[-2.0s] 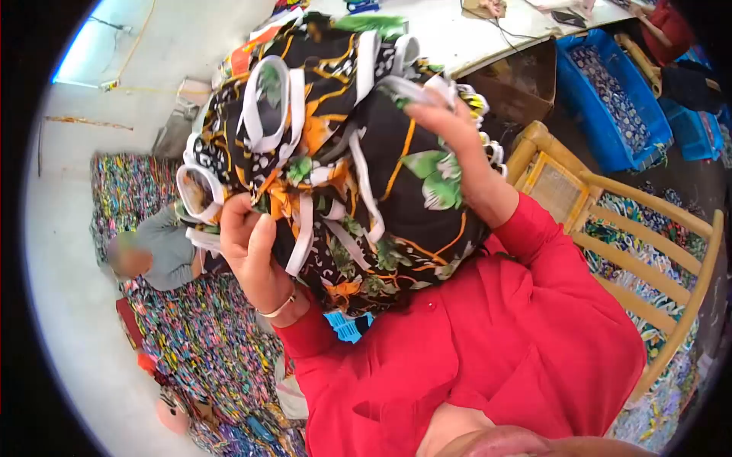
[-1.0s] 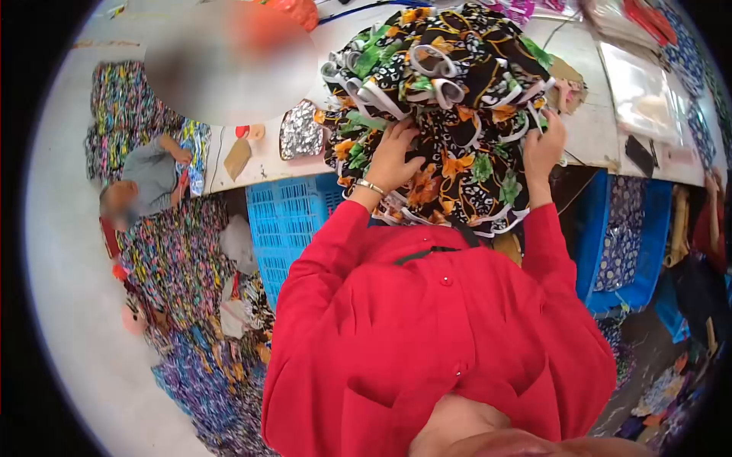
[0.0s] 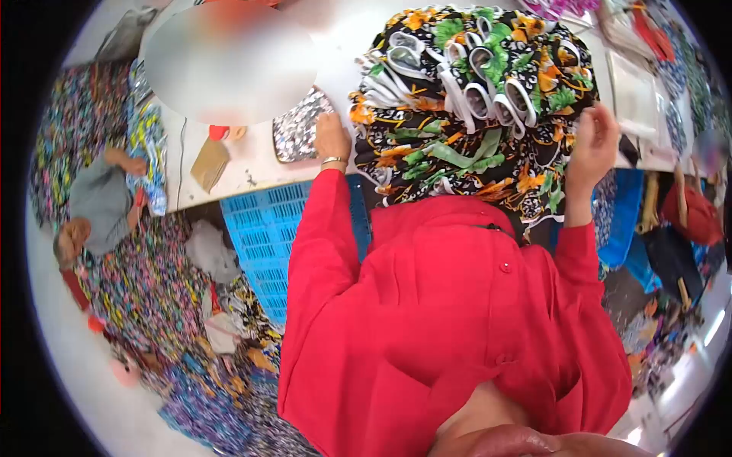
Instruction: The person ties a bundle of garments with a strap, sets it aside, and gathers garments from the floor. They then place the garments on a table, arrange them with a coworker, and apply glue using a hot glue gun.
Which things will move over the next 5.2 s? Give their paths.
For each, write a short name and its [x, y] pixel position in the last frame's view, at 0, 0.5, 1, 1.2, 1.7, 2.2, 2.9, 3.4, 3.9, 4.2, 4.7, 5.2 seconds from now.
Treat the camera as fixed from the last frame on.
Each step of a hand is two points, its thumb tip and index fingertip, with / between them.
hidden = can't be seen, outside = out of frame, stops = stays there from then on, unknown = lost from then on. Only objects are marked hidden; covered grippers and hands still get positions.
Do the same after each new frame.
bundle of black floral garments: [471, 114] [476, 103] [485, 111] [487, 114] [484, 120] [484, 117] [483, 110] [494, 102] [491, 105] [482, 101] [465, 97] [475, 96]
tray of silver sequins: [300, 128] [284, 123] [292, 124] stops
left hand: [341, 126]/[339, 122] [325, 108]/[325, 105] [462, 73]/[461, 62] [443, 73]/[443, 69] [401, 81]/[406, 81] [382, 119]/[371, 107] [409, 115]/[403, 105] [508, 123]/[486, 76] [499, 108]/[495, 85] [446, 140]/[440, 123] [448, 191]/[450, 185] [396, 97]/[396, 88]
right hand: [572, 115]/[587, 100] [538, 84]/[551, 70] [579, 130]/[588, 122] [579, 132]/[587, 124] [576, 133]/[586, 125] [579, 163]/[589, 150] [538, 152]/[535, 140] [555, 129]/[547, 109] [537, 132]/[541, 124] [564, 122]/[569, 112] [549, 39]/[557, 31] [484, 41]/[475, 21]

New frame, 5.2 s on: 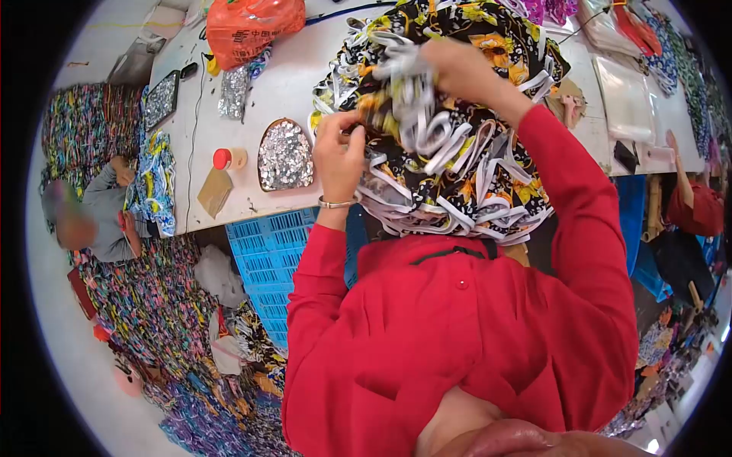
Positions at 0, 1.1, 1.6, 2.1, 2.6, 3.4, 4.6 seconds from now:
bundle of black floral garments: [440, 120] [425, 121] [428, 122] [439, 114] [447, 100] [450, 115] [399, 107]
left hand: [356, 130]/[355, 121] [372, 158]/[368, 150] [390, 160]/[387, 150] [434, 60]/[428, 60] [440, 189]/[437, 185] [413, 65]/[389, 43] [330, 91]/[331, 92]
right hand: [444, 64]/[432, 45] [522, 14]/[523, 15] [447, 35]/[447, 22] [481, 13]/[492, 12] [486, 18]/[488, 21] [507, 145]/[507, 141] [362, 106]/[361, 81]

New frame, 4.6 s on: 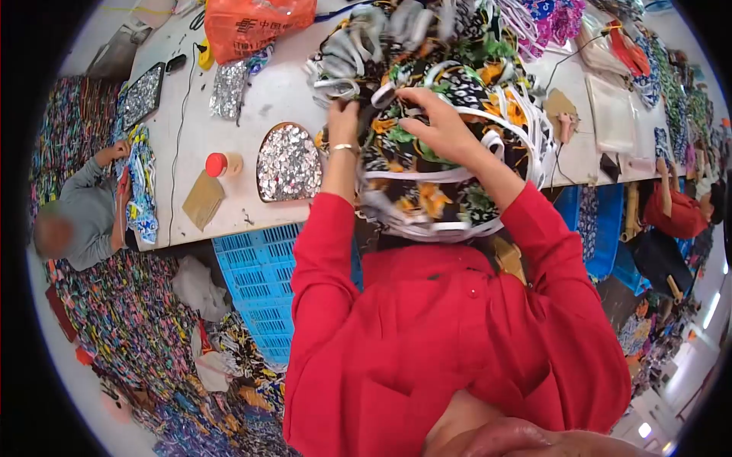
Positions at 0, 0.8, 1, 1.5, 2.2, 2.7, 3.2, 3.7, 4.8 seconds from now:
bundle of black floral garments: [435, 120] [447, 131] [451, 117] [460, 117] [469, 114] [466, 109] [468, 103] stops
green fabric strap: hidden hidden hidden [480, 84] [491, 68] [480, 79] [488, 71] [466, 68] [477, 80]
left hand: [356, 95]/[352, 96] [443, 103]/[434, 80] [461, 157]/[462, 143] [473, 149]/[472, 139] [481, 86]/[481, 73] [459, 84]/[458, 68] [460, 83]/[463, 62] [459, 83]/[461, 57] [454, 80]/[456, 58]
right hand: [410, 117]/[409, 91] [463, 232]/[463, 207] [497, 219]/[487, 204] [487, 197]/[481, 185] [490, 60]/[490, 55] [494, 100]/[493, 105] [510, 78]/[512, 73] [465, 74]/[469, 70] [480, 96]/[484, 89]

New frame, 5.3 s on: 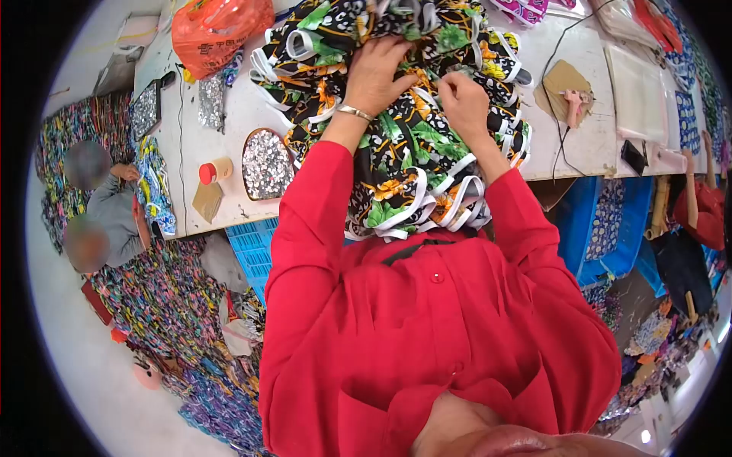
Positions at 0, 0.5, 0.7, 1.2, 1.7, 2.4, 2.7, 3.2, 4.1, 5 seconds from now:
bundle of black floral garments: [398, 109] [399, 110] [400, 110] [382, 117] [379, 122] [396, 109] [384, 108] [374, 92] stops
green fabric strap: [432, 78] [428, 78] [412, 67] [340, 94] [314, 133] [269, 158] [213, 219] [314, 103] [602, 205] [284, 318]
left hand: [416, 74]/[416, 43] [411, 77]/[405, 36] [391, 100]/[378, 66] [372, 169]/[360, 160] [363, 160]/[354, 157] [265, 192]/[274, 202] [193, 270]/[202, 266] [275, 144]/[278, 138] [432, 131]/[427, 123] [301, 380]/[301, 380]
right hand: [441, 81]/[445, 83] [440, 94]/[444, 95] [445, 76]/[447, 71] [292, 67]/[286, 68] [297, 101]/[286, 91] [301, 90]/[302, 78] [296, 87]/[295, 75] [370, 70]/[372, 69] unknown

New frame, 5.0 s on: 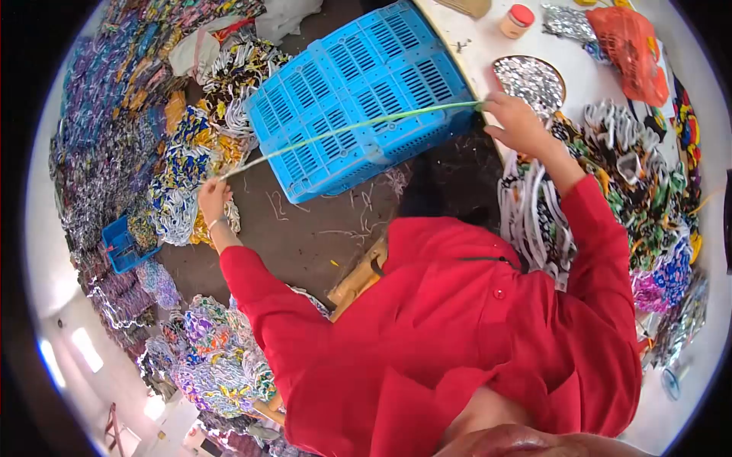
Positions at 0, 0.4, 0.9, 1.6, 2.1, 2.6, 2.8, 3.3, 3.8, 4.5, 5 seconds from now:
bundle of black floral garments: [595, 189] [595, 189] [595, 189] [595, 189] [595, 189] [588, 208] [589, 209] [579, 199] [572, 193] [582, 216] [570, 193]
green fabric strap: [349, 127] [341, 108] [387, 88] stops
tray of silver sequins: [530, 85] [530, 85] [530, 85] [517, 72] [525, 71] stops
left hand: [222, 178]/[223, 178] [251, 164]/[248, 162] [346, 123]/[345, 121] [446, 93]/[449, 93] [520, 146]/[521, 145] [562, 250]/[573, 249] [564, 253]/[575, 252] [610, 236]/[613, 231] [636, 154]/[637, 155] [688, 252]/[690, 246] [648, 180]/[655, 175]
right hand: [492, 125]/[491, 114] [432, 83]/[427, 72] [481, 72]/[484, 68] [535, 106]/[542, 101] [599, 183]/[608, 179] [574, 294]/[585, 290] [619, 279]/[631, 276] [634, 284]/[639, 282] [647, 255]/[657, 255] [647, 261]/[662, 258] [636, 253]/[643, 253]

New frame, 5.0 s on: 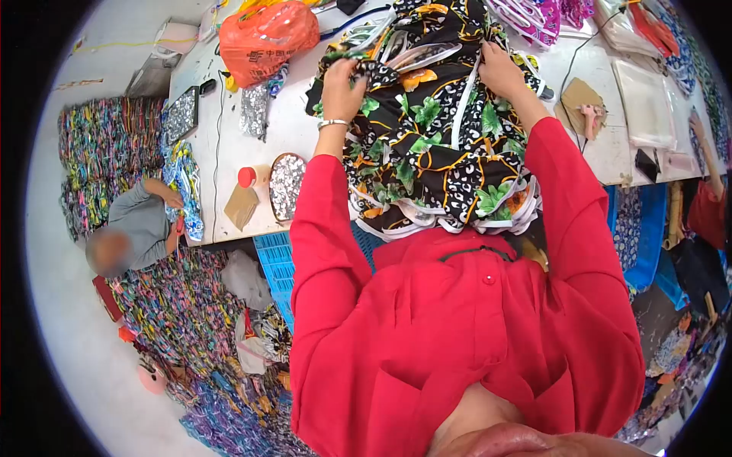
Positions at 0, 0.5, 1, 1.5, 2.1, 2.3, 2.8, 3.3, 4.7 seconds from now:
bundle of black floral garments: [429, 120] [436, 127] [443, 124] [438, 122] [428, 122] [429, 123] [426, 121] [402, 128] [424, 124]
left hand: [360, 71]/[353, 60] [353, 68]/[339, 75] [373, 6]/[371, 2] [311, 57]/[310, 56] [416, 215]/[411, 193] [391, 206]/[386, 197] [354, 132]/[361, 134] [332, 131]/[338, 133] [319, 91]/[311, 89]
right hand: [481, 59]/[484, 44] [462, 163]/[464, 151] [542, 138]/[541, 133] [474, 25]/[469, 8] [515, 209]/[511, 206] [535, 178]/[537, 168] [489, 90]/[497, 78] [466, 102]/[467, 99] [478, 47]/[483, 36]

